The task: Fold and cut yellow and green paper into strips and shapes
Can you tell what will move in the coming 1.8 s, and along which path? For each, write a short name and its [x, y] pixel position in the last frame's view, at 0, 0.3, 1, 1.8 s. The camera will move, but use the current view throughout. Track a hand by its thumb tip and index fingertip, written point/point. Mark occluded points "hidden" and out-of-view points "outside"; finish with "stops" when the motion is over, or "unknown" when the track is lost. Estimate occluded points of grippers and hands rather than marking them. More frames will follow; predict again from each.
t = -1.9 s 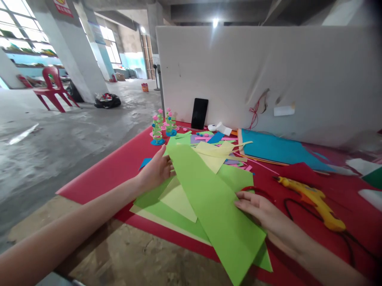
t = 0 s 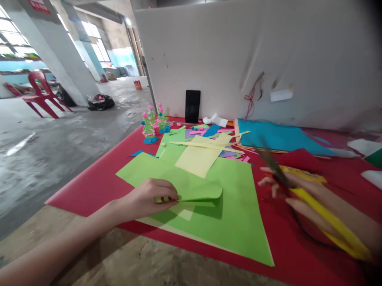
folded green paper sheet: [188, 191] [186, 183] [185, 186] [183, 201]
scissors with red and yellow handles: [298, 195] [298, 208] [270, 217] [263, 220]
left hand: [174, 201]/[180, 204] [171, 195]/[178, 197] [167, 203]/[183, 198] [208, 181]/[211, 180]
right hand: [278, 197]/[264, 178] [287, 208]/[273, 220] [261, 215]/[252, 239] [255, 218]/[259, 261]

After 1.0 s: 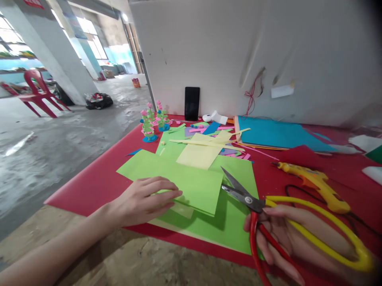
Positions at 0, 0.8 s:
folded green paper sheet: [185, 184] [183, 200]
left hand: [167, 202]/[183, 197] [208, 178]/[211, 177]
right hand: [263, 212]/[254, 236] [256, 215]/[260, 258]

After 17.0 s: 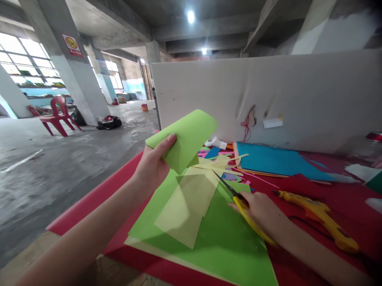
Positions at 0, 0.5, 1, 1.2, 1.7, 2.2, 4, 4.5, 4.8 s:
folded green paper sheet: [186, 138] [223, 201] [227, 208] [206, 201] [203, 202] [199, 203] [219, 235] [196, 194] [213, 229]
scissors with red and yellow handles: [242, 204] [249, 213] [257, 222] stops
left hand: [176, 136]/[177, 132] [209, 196]/[222, 173] [219, 211]/[220, 202] [212, 209]/[212, 199] unknown

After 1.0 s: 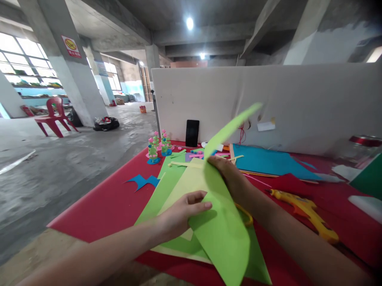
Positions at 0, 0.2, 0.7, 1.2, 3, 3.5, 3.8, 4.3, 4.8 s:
folded green paper sheet: [221, 203] [202, 198] [199, 199] [196, 200] [214, 229] [193, 189] [209, 224] [206, 226] [205, 226]
left hand: [213, 206]/[215, 198] [208, 204]/[207, 196] unknown
right hand: [208, 157]/[205, 161] [210, 163]/[205, 164] [210, 185]/[205, 181] [219, 170]/[217, 155] [194, 197]/[197, 185] [213, 150]/[205, 143] [228, 174]/[226, 165] [224, 179]/[220, 174] [219, 177]/[216, 177]

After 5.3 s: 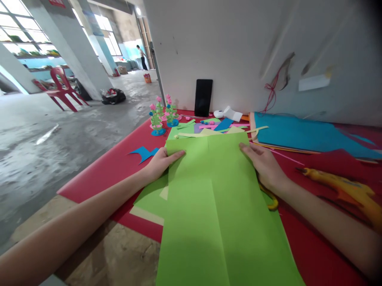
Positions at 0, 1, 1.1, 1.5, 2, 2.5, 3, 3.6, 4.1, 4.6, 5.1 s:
folded green paper sheet: [216, 207] [210, 204] [210, 204] [204, 201] [201, 194] [198, 186] [198, 187] [203, 193] [201, 192] [203, 178] [204, 168]
left hand: [186, 152]/[188, 152] [186, 144]/[186, 148] [186, 143]/[187, 148] [182, 140]/[184, 141] [177, 136]/[181, 141] [182, 141]/[182, 145] [182, 141]/[182, 146] [183, 143]/[183, 147] [180, 139]/[180, 148] [178, 138]/[180, 139] [181, 140]/[182, 145]
right hand: [239, 146]/[235, 147] [232, 140]/[231, 144] [232, 140]/[232, 145] [236, 135]/[233, 141] [227, 146]/[228, 147] [232, 142]/[232, 141] [233, 142]/[232, 140] [236, 140]/[234, 144] [237, 140]/[236, 145] [231, 143]/[232, 148] [238, 139]/[239, 144]

